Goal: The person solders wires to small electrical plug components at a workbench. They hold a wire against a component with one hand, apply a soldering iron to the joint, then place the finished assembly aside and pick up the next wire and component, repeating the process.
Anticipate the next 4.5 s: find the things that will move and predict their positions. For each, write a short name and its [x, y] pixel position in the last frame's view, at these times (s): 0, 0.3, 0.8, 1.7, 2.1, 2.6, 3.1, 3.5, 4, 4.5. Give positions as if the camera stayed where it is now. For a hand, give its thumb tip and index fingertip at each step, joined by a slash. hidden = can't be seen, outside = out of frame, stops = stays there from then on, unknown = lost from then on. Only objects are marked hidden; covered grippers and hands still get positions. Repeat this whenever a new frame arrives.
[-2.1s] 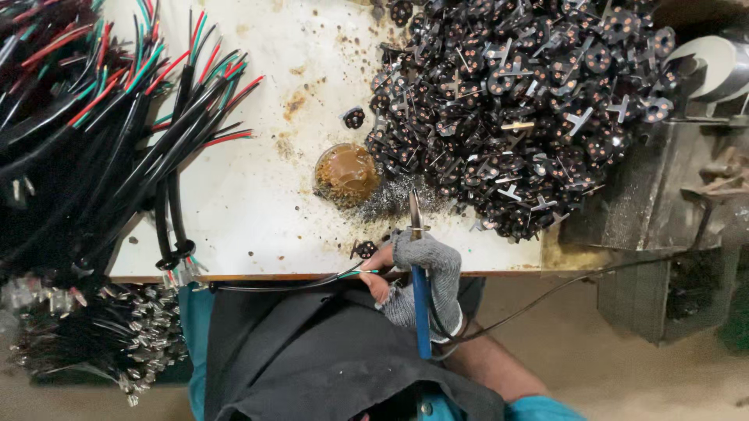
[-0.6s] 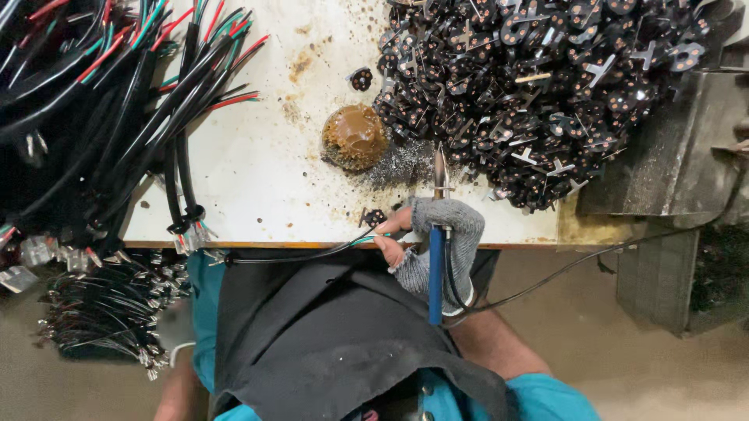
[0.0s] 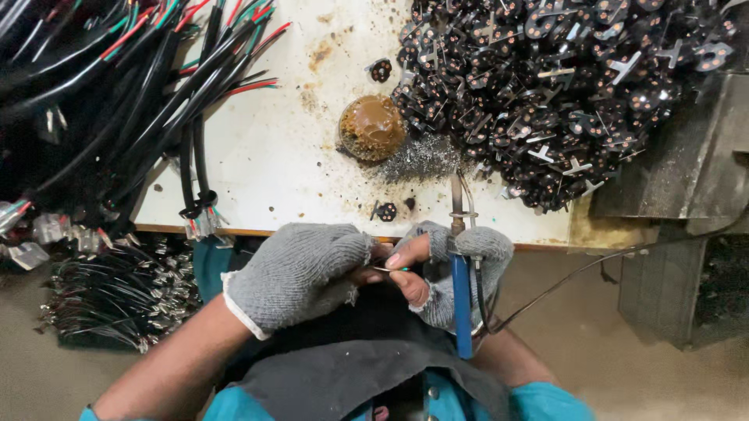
blue-handled soldering iron: [460, 267] [435, 276] [460, 263] [451, 238] [447, 237] [448, 237] [439, 228] [430, 235] [450, 237] [433, 281]
black cable with red and green wires: [334, 274] [314, 262] [318, 275] [316, 254] [316, 249] [314, 248] [275, 171] [286, 169] [304, 242] [312, 246]
left hand: [369, 284]/[380, 257] [368, 261]/[365, 242] [376, 275]/[368, 262] [363, 250]/[369, 232] [366, 244]/[368, 233] [362, 245]/[367, 230] [336, 152]/[319, 152] [344, 155]/[328, 153] [361, 244]/[355, 231] [362, 242]/[363, 229]
right hand: [394, 273]/[396, 264] [392, 270]/[392, 254] [391, 262]/[397, 254] [392, 238]/[443, 215] [388, 237]/[425, 216] [389, 234]/[413, 219] [390, 212]/[410, 205] [390, 218]/[404, 205] [401, 245]/[413, 217] [405, 281]/[413, 253]

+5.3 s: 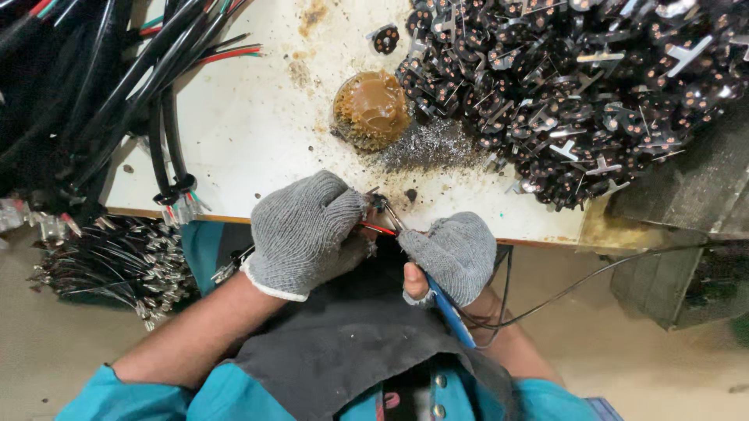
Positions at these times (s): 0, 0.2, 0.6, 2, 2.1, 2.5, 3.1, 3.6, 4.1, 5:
blue-handled soldering iron: [428, 276] [422, 276] [424, 275] [456, 253] [462, 250] [439, 225] [455, 230] [454, 236] [455, 235] [467, 250]
black cable with red and green wires: [307, 234] [305, 235] [306, 233] [307, 230] [307, 231] [307, 230] [308, 236] [308, 241] [307, 241] [273, 214]
small round black plug component: [377, 202] [377, 202] [377, 202] [377, 202] [377, 202] [378, 204] [383, 209] [381, 191] [379, 191] [331, 135]
left hand: [366, 236]/[359, 215] [364, 236]/[360, 213] [365, 230]/[360, 214] [367, 230]/[365, 208] [370, 229]/[361, 212] [372, 227]/[359, 212] [371, 245]/[371, 202] [372, 228]/[365, 225] [361, 238]/[357, 229] [350, 196]/[328, 199]
right hand: [409, 265]/[402, 242] [411, 265]/[400, 247] [411, 258]/[400, 241] [418, 251]/[428, 229] [421, 258]/[434, 214] [395, 213]/[400, 202] [398, 223]/[436, 210] [383, 249]/[412, 214] [387, 229]/[417, 211] [405, 232]/[442, 230]

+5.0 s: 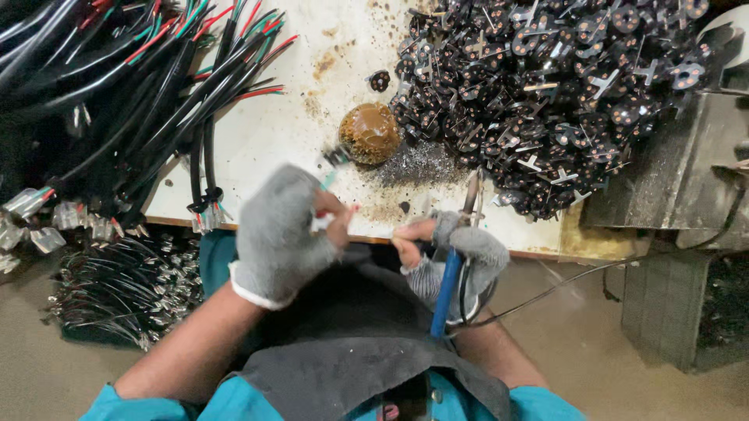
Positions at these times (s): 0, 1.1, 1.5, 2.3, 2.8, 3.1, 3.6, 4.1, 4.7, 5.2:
blue-handled soldering iron: [455, 255] [434, 244] [447, 241] [411, 232] [409, 239] [413, 281] [403, 290] [417, 291] [407, 296] [446, 252]
black cable with red and green wires: [287, 222] [282, 229] [312, 257] [300, 238] [303, 232] stops
small round black plug component: [337, 156] [350, 194] [394, 219] [366, 213] stops
left hand: [352, 209]/[334, 209] [330, 244]/[324, 231] [360, 278]/[355, 265] [356, 223]/[347, 215] [354, 221]/[345, 215] [355, 225]/[347, 216] [357, 227]/[352, 216] [360, 226]/[351, 217] [361, 227]/[354, 214] [363, 217]/[351, 212]
right hand: [400, 242]/[433, 238] [378, 228]/[401, 210] [389, 232]/[423, 217] [365, 228]/[381, 204] [374, 225]/[380, 206] [385, 267]/[391, 246] [387, 284]/[380, 263] [397, 275]/[393, 255] [382, 279]/[392, 284] [419, 230]/[429, 220]

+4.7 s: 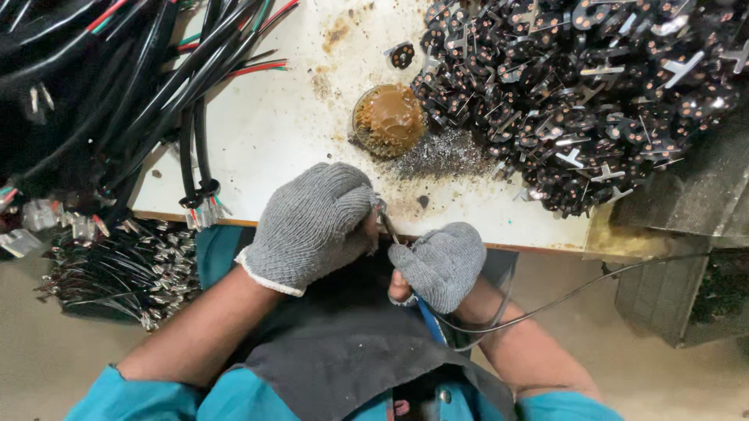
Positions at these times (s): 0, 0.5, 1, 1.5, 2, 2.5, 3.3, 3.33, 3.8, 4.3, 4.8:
blue-handled soldering iron: [415, 285] [466, 249] [474, 162] [481, 170] [442, 211] [425, 251] [437, 227] [434, 227] [427, 230] [446, 241] [458, 276]
black cable with red and green wires: [311, 228] [311, 232] [309, 231] [307, 232] [309, 230] [307, 236] outside outside hidden hidden hidden
black cable with red and green wires: hidden hidden hidden hidden hidden hidden hidden hidden hidden [167, 126] [313, 295]
small round black plug component: hidden hidden hidden [430, 146] [406, 192] [403, 195] [407, 196] [406, 195] [400, 192] [391, 203] [391, 203]
left hand: [372, 219]/[365, 205] [374, 208]/[361, 202] [371, 208]/[364, 201] [373, 208]/[364, 201] [373, 210]/[363, 202] [372, 206]/[370, 190] [448, 128]/[484, 40] [460, 193]/[499, 147] [221, 160]/[199, 151] [218, 174]/[200, 173] [321, 320]/[338, 289]
right hand: [390, 268]/[400, 273] [437, 225]/[448, 213] [442, 130]/[467, 122] [441, 139]/[483, 124] [412, 197]/[417, 183] [401, 223]/[398, 228] [431, 200]/[412, 188] [428, 199]/[413, 186] [413, 201]/[403, 194] [389, 221]/[434, 211] [390, 260]/[419, 244]

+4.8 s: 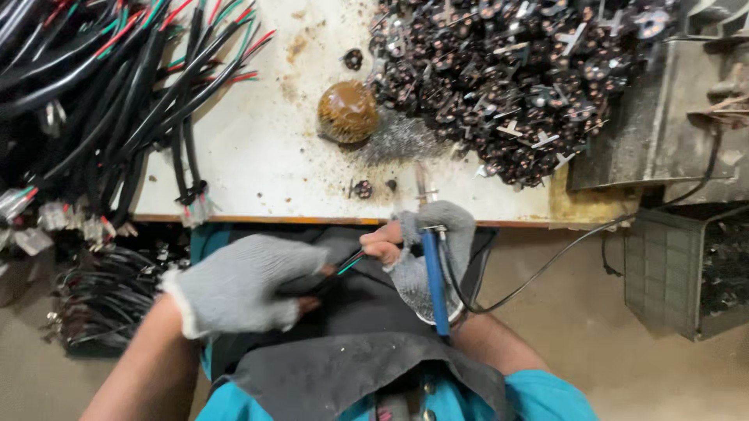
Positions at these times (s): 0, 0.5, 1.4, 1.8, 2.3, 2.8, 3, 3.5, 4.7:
blue-handled soldering iron: [431, 251] [434, 243] [435, 242] [454, 231] [487, 220] [439, 232] [433, 228] [435, 209] [405, 219]
black cable with red and green wires: [298, 282] [303, 255] [303, 257] [325, 260] [351, 247] [304, 258] [296, 248] [266, 164] [288, 228]
left hand: [308, 306]/[322, 277] [356, 246]/[351, 247] [357, 247]/[350, 240] [370, 261]/[368, 240] [402, 241]/[390, 237] [364, 249]/[357, 238] [356, 243]/[346, 230] [322, 153]/[308, 150] [339, 225]/[339, 209]
right hand: [367, 244]/[392, 227] [367, 253]/[379, 234] [366, 239]/[379, 231] [388, 244]/[404, 236] [427, 235]/[441, 224] [377, 238]/[386, 230] [372, 231]/[384, 223] [388, 198]/[418, 185] [363, 221]/[380, 209]

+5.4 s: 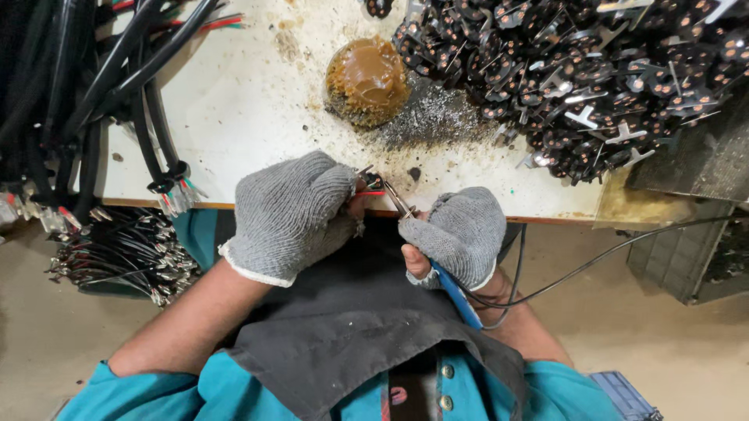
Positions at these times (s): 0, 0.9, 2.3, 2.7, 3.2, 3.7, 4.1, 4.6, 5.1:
blue-handled soldering iron: [431, 256] [430, 257] [448, 258] [463, 231] [455, 197] [456, 205] [461, 212] [473, 210] [477, 202]
black cable with red and green wires: [300, 213] [305, 216] [304, 214] [305, 212] [306, 212] [306, 219] [301, 225] [306, 229] [262, 125]
small round black plug component: [372, 182] [372, 182] [372, 182] [372, 182] [378, 181] [377, 190] [382, 190] [350, 158] [299, 33]
left hand: [363, 201]/[351, 192] [365, 214]/[359, 186] [368, 203]/[360, 182] [364, 214]/[356, 182] [367, 210]/[357, 184] [366, 214]/[361, 192] [361, 217]/[363, 194] [377, 225]/[359, 221] [327, 101]/[307, 101]
right hand: [400, 243]/[401, 230] [411, 254]/[408, 228] [424, 251]/[424, 227] [432, 241]/[438, 211] [401, 195]/[417, 171] [383, 197]/[387, 195] [395, 203]/[399, 197] [399, 212]/[404, 205] [413, 187]/[474, 176]

